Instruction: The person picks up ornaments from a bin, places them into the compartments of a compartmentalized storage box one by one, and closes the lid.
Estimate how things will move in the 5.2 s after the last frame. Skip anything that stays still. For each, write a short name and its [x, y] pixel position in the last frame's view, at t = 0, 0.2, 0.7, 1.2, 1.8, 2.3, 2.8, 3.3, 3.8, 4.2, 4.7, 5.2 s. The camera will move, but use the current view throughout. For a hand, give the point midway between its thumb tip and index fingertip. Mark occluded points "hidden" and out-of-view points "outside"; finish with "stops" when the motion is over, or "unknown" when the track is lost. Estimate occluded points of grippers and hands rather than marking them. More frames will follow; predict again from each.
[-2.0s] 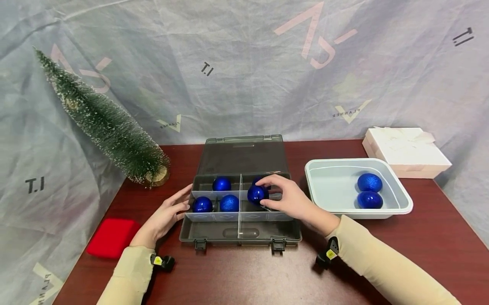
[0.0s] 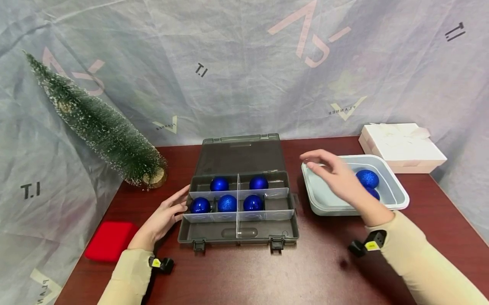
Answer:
glittery blue ball ornament: [368, 179] [368, 179] [368, 179] [355, 179] [351, 176] [336, 170] [308, 174] [283, 188] [276, 196] [275, 198] stops
right hand: [307, 161] [332, 155] [361, 161] [356, 173] [354, 171] [341, 165] [315, 171] [287, 185] [278, 195] [278, 196] stops

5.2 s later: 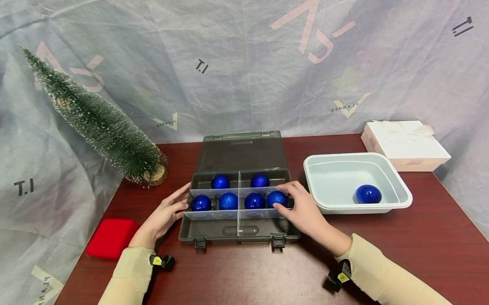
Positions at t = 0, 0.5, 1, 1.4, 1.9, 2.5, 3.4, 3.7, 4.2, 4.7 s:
shiny blue ball ornament: [368, 194] [368, 194] [368, 194] [368, 194] [368, 194] [356, 192] [312, 184] [289, 191] [251, 203] [224, 213]
right hand: [278, 197] [285, 190] [336, 170] [359, 170] [356, 182] [355, 188] [314, 182] [292, 190] [254, 202] [227, 213]

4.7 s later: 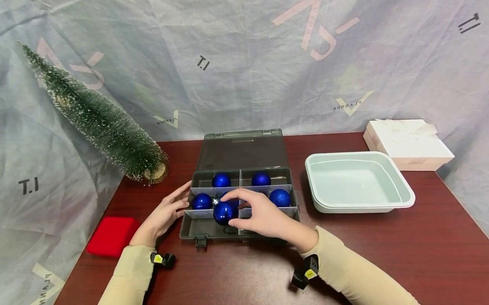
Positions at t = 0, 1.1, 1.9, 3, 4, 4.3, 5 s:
shiny blue ball ornament: [225, 213] [219, 224] [211, 225] stops
translucent gray storage box lid: [243, 151] [243, 151] [243, 151] [243, 151] [242, 151] [241, 146] [238, 136]
left hand: [192, 193] [192, 192] [192, 191] [198, 132] [200, 142] [198, 137] [188, 128]
right hand: [228, 212] [219, 224] [220, 221] [287, 126] [285, 139] [282, 135] [293, 120]

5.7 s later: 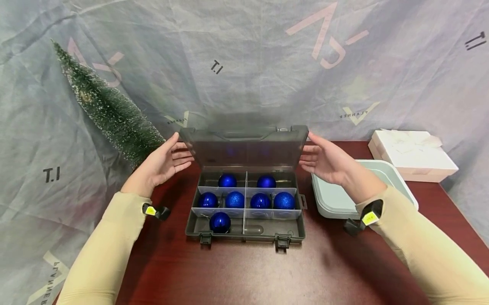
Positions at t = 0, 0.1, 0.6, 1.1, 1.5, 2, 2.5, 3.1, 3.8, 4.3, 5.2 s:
translucent gray storage box lid: [245, 146] [246, 149] [245, 177] [246, 192] [246, 196] stops
left hand: [188, 141] [187, 144] [191, 171] [197, 192] [200, 199] [201, 200] [237, 195] [272, 225] stops
right hand: [303, 142] [306, 147] [303, 174] [302, 187] [300, 192] [298, 195] [297, 196] [298, 196] [291, 201] [287, 257] [286, 246]

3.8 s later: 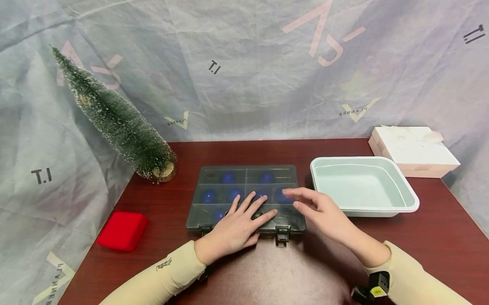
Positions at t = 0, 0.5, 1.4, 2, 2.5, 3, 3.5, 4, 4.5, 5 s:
right hand: [290, 200] [287, 255] [286, 244] [284, 233] [278, 217] stops

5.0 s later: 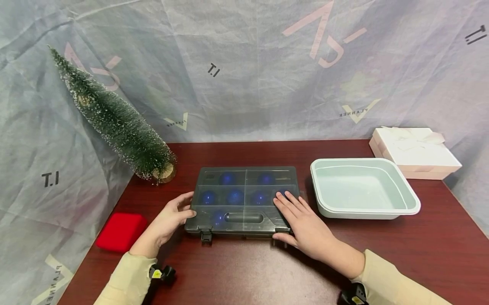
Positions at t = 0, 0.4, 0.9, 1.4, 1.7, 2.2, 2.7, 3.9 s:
right hand: [276, 218] [276, 218] [266, 212] [226, 241] [222, 245] [215, 245] [209, 243] [209, 216]

